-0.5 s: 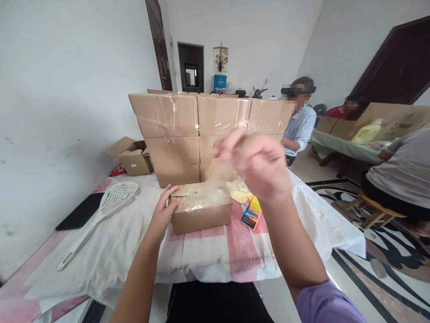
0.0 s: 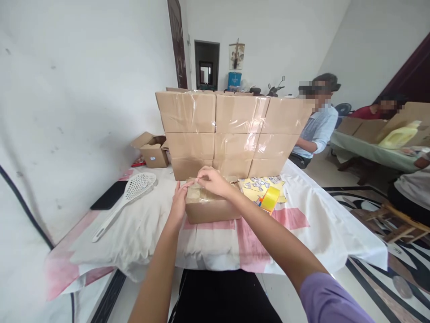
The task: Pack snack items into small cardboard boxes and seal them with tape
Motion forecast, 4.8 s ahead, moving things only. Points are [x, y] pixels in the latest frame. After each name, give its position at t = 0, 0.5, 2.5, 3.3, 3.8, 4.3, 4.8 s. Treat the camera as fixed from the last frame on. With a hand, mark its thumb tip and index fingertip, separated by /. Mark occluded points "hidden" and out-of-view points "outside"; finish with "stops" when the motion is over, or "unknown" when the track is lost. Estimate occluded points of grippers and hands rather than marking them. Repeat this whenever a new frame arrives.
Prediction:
small cardboard box with torn taped top: [212, 203] [213, 203] [217, 199] [210, 197] [224, 200] [230, 203] [233, 205]
blue and orange tape dispenser with yellow roll: [269, 200] [269, 200] [289, 206] [292, 204] stops
strip of clear tape: [198, 186] [201, 190] [213, 192] [195, 190] [204, 193] [208, 197] [209, 196]
small white and blue label sticker: hidden hidden hidden [249, 199] [244, 205] [247, 211] [247, 214]
left hand: [185, 188]/[193, 184] [191, 194]/[191, 183] [189, 194]/[193, 190] [174, 200]/[177, 193] [183, 197]/[185, 191] [189, 196]/[192, 190] [192, 196]/[194, 190]
right hand: [197, 180]/[199, 184] [197, 184]/[198, 185] [284, 188]/[283, 182] [251, 196]/[251, 202] [245, 204]/[245, 208] [246, 211]/[249, 213] [245, 212]/[250, 214]

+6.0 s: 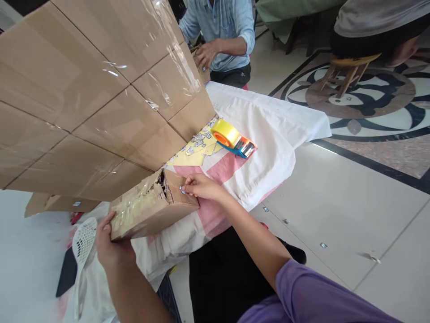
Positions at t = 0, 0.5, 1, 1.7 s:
right hand: [180, 190]/[185, 189] [184, 191]/[181, 193] [180, 186]/[177, 186] [180, 190]/[178, 184]

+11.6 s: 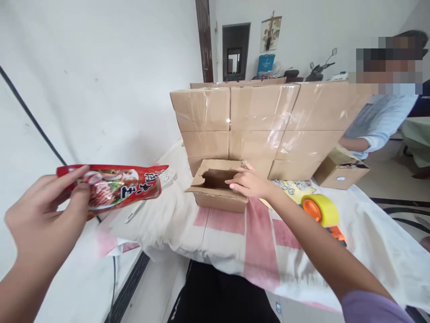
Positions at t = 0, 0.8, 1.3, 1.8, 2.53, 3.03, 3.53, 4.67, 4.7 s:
small cardboard box with flaps: [220, 187] [229, 199] [222, 192] [219, 186] [219, 188] [215, 189] [214, 188] [213, 192] [213, 192]
red snack packet: [114, 186] [237, 168] [234, 178] [221, 183] [228, 183] [223, 192] [213, 187] stops
left hand: [89, 186]/[90, 166] [212, 164]/[205, 164] [206, 179]/[209, 161] [194, 180]/[194, 171] [212, 181]/[215, 183] [224, 190]/[221, 189] outside outside outside
right hand: [231, 186]/[230, 190] [255, 192]/[263, 186] [255, 189]/[261, 186] [252, 190]/[254, 177] [249, 191]/[253, 179] [249, 191]/[252, 181] [248, 191]/[250, 184] [246, 194]/[248, 186] [246, 194]/[248, 186]

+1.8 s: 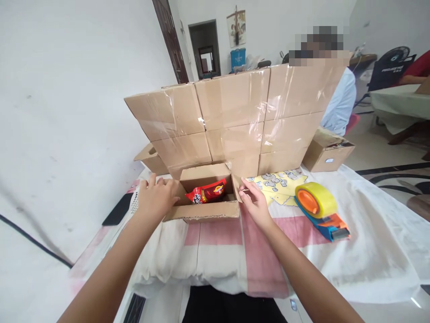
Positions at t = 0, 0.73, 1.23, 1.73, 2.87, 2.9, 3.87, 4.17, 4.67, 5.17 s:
small cardboard box with flaps: [205, 196] [205, 197] [200, 200] [200, 199] [199, 204] [200, 204] [198, 203] [199, 203] [214, 204] [216, 206]
red snack packet: [206, 192] [214, 190] [210, 201] [199, 197] stops
left hand: [177, 194]/[175, 183] [196, 192]/[200, 192] [212, 199]/[207, 199] outside outside outside unknown
right hand: [242, 192]/[241, 178] [238, 194]/[241, 179] [238, 195]/[241, 182] [237, 195]/[238, 186] [235, 199]/[237, 188] [236, 199]/[237, 189] [237, 198]/[238, 186] [237, 199]/[238, 187] [254, 192]/[256, 178] [246, 196]/[234, 198]

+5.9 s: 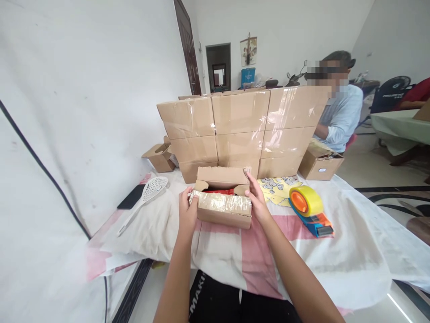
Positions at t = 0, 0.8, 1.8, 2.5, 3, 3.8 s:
left hand: [195, 195]/[192, 187] [225, 189]/[227, 189] [220, 182]/[218, 186] [220, 187]/[218, 186] [219, 188]/[218, 190] [209, 190]/[214, 194]
right hand: [245, 190]/[247, 174] [249, 195]/[243, 188] [245, 194]/[244, 190] [246, 196]/[245, 191] [247, 197]/[246, 191] [256, 197]/[255, 192]

